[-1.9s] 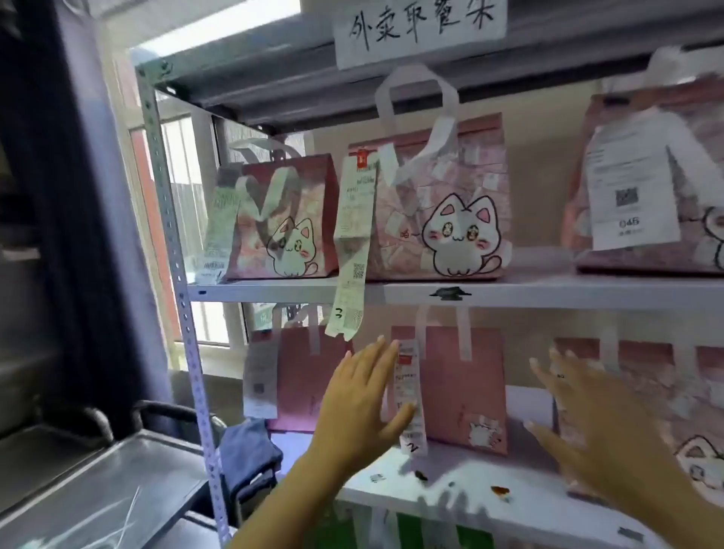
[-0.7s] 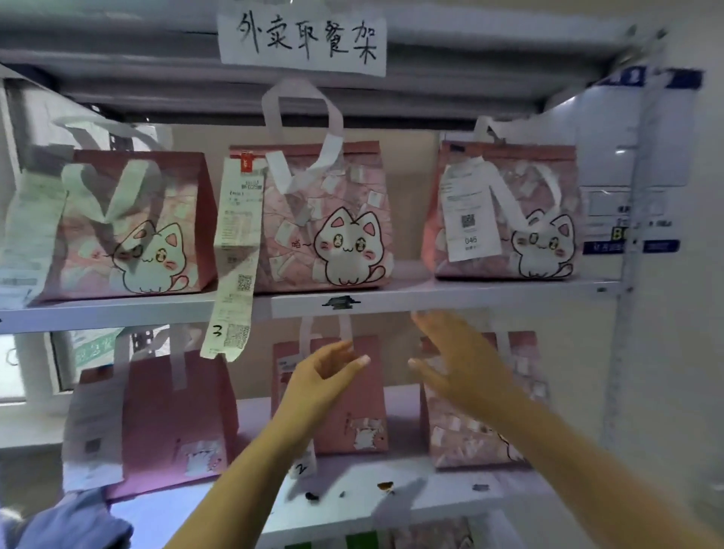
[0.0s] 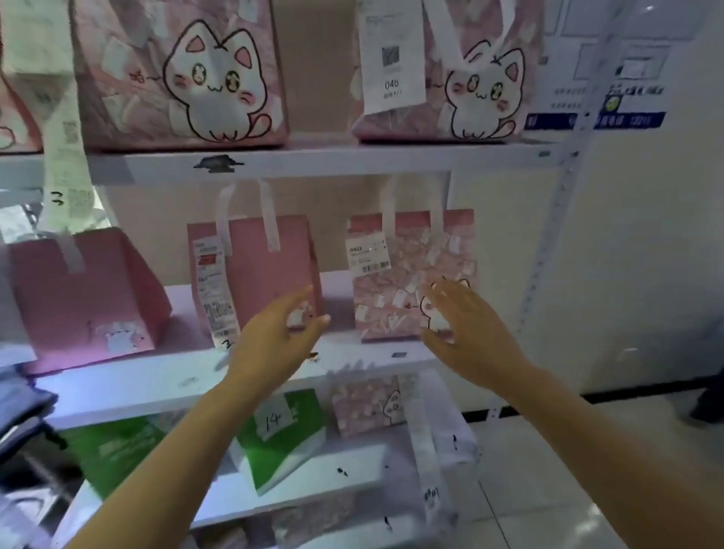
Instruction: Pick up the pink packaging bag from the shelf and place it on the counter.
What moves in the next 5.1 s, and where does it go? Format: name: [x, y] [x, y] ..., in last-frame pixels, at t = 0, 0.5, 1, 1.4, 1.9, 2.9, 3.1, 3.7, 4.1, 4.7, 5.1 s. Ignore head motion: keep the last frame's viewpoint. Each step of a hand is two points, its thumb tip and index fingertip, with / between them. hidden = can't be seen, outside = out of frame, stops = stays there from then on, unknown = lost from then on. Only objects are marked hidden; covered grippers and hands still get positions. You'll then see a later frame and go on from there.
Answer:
pink cat-print bag with long orange-topped receipt: [372, 404] [372, 404] [372, 404] [370, 395] [374, 396] [394, 459] [397, 504] outside outside outside outside
left hand: [328, 314]/[313, 279] [348, 441]/[339, 409] [347, 423]/[326, 401] [350, 416]/[334, 398] [348, 406]/[344, 408] [355, 458]/[355, 448] [350, 494]/[352, 491] [344, 510]/[345, 517] [519, 495]/[520, 487] outside outside
right hand: [420, 326]/[422, 283] [418, 438]/[416, 405] [417, 416]/[424, 390] [415, 402]/[427, 384] [425, 448]/[427, 438] [469, 493]/[463, 485] [481, 529]/[478, 526] outside outside outside outside

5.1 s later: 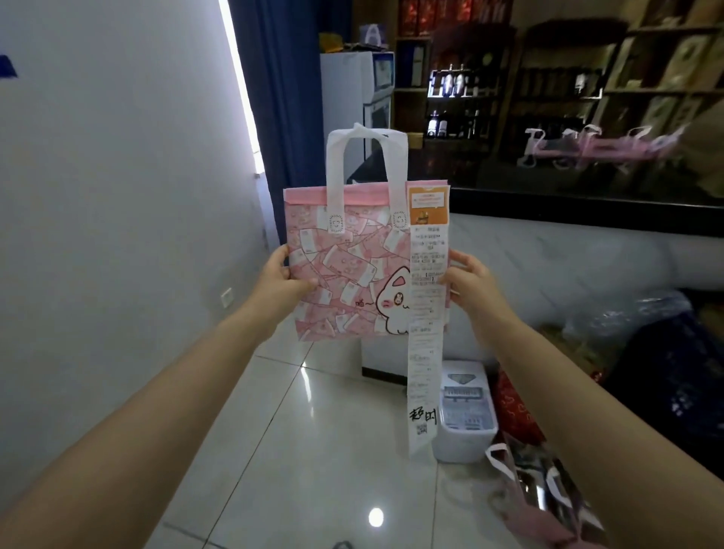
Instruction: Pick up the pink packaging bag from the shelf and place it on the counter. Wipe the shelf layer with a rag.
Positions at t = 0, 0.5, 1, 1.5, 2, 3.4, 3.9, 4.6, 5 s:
pink cat-print bag with long orange-topped receipt: [365, 261] [377, 172] [397, 123] [401, 120] [397, 124] [387, 126] hidden hidden hidden
left hand: [321, 281]/[311, 254] [351, 185]/[342, 165] [367, 145]/[363, 123] [375, 146]/[368, 128] [370, 160]/[352, 153] [305, 214]/[287, 200] [139, 383]/[94, 369] unknown
right hand: [438, 276]/[439, 254] [427, 188]/[429, 176] [434, 136]/[439, 125] [432, 140]/[436, 128] [432, 145]/[444, 137] [342, 211]/[337, 198] [212, 339]/[187, 323] unknown

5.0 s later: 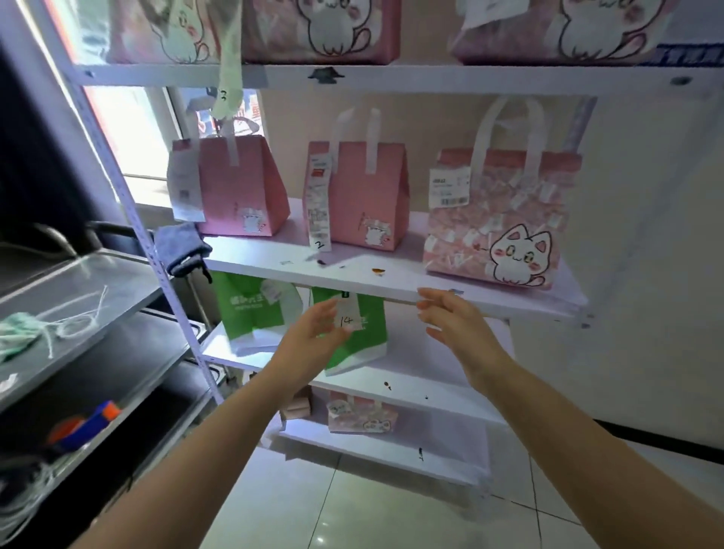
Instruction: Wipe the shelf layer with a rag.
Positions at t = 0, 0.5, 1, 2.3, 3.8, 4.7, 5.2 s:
dark gray rag: [181, 249] [181, 249] [181, 249] [166, 242] [264, 249] [299, 254] [294, 259]
left hand: [348, 326]/[339, 299] [297, 276]/[282, 256] [214, 257]/[204, 242] [146, 264]/[152, 244] [249, 251]/[264, 241] stops
right hand: [420, 311]/[414, 289] [353, 255]/[349, 243] [283, 242]/[282, 231] [162, 266]/[174, 237] [265, 274]/[254, 244] [302, 272]/[296, 248] [291, 284]/[288, 254]

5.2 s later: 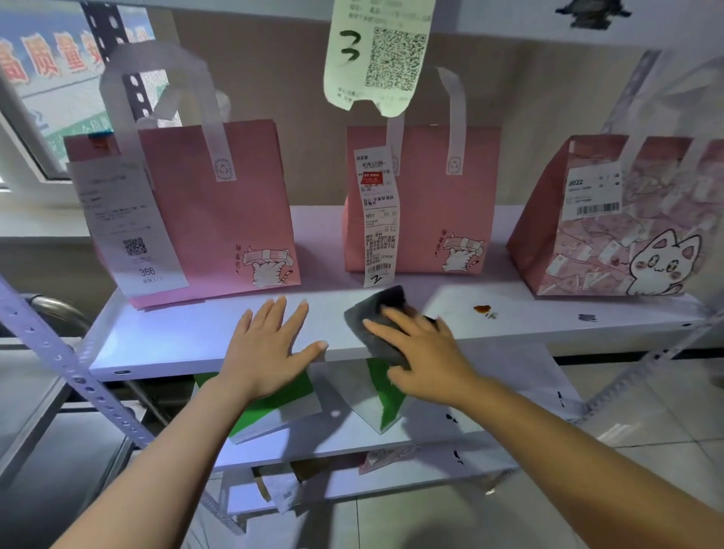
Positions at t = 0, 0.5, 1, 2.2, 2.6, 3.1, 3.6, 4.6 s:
dark gray rag: [381, 323] [476, 314] [460, 306] [472, 319] [614, 311] [576, 313] [581, 320] outside
left hand: [322, 342]/[303, 298] [403, 329]/[377, 290] [398, 328]/[377, 292] [407, 326]/[379, 299] [476, 324]/[456, 294] [474, 323]/[457, 299] [474, 323]/[456, 299] [574, 238]/[566, 182]
right hand: [393, 366]/[367, 316] [494, 348]/[473, 307] [465, 329]/[448, 301] [490, 349]/[465, 321] [628, 330]/[610, 306] [596, 340]/[575, 311] [601, 345]/[573, 313] outside

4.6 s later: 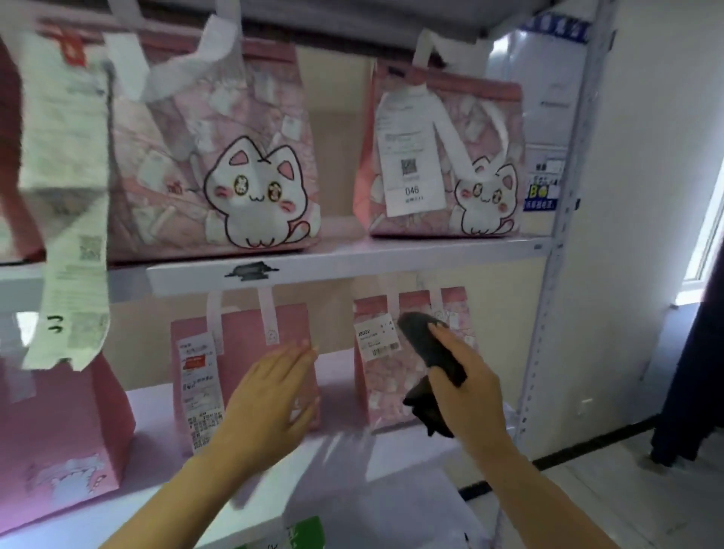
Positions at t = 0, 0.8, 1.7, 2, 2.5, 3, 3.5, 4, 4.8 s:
dark gray rag: [431, 360] [326, 272] [264, 284] [263, 292] [283, 287] [265, 290] [384, 289] [478, 508] outside
left hand: [316, 402]/[315, 353] [212, 357]/[187, 276] [178, 327]/[163, 254] [149, 327]/[147, 253] [159, 334]/[144, 253] [172, 331]/[142, 254] [262, 393]/[251, 320] outside/[368, 507] outside
right hand: [435, 370]/[431, 326] [321, 310]/[316, 261] [271, 320]/[248, 274] [275, 326]/[243, 293] [303, 325]/[265, 284] [276, 325]/[242, 284] [400, 321]/[380, 277] [497, 495]/[469, 466] outside/[421, 522]

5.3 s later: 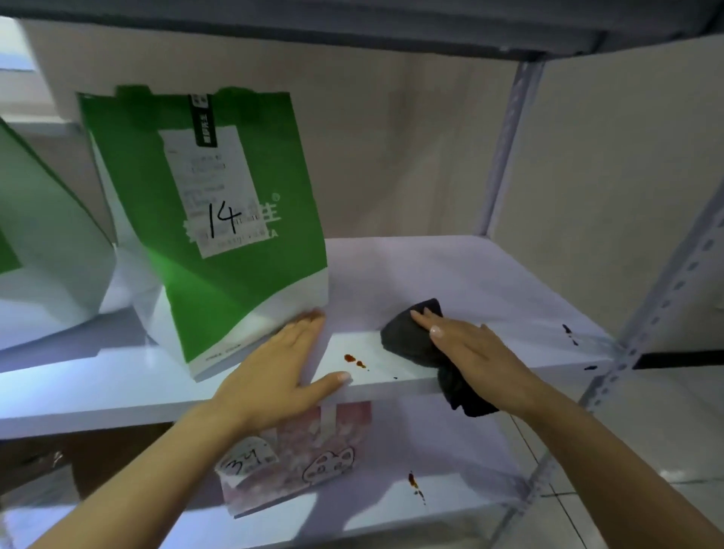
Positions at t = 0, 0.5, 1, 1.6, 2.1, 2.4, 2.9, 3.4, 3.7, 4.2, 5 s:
dark gray rag: [424, 341] [388, 349] [451, 355] [560, 330] [550, 333] [449, 347] [405, 362] [418, 362] [404, 366] [480, 441] [444, 489]
left hand: [346, 372]/[324, 302] [351, 390]/[320, 302] [371, 400]/[344, 314] [412, 398]/[381, 310] [414, 404]/[389, 311] [404, 409]/[380, 313] [350, 417]/[328, 323] [350, 414]/[328, 324] [352, 410]/[328, 326] [374, 454]/[371, 402] outside/[335, 499]
right hand: [428, 321]/[405, 310] [382, 356]/[363, 327] [449, 366]/[435, 330] [550, 314]/[538, 309] [538, 326]/[536, 305] [447, 357]/[437, 322] [402, 389]/[398, 353] [418, 389]/[410, 353] [413, 394]/[398, 354] [495, 455]/[473, 416] [435, 480]/[443, 456]

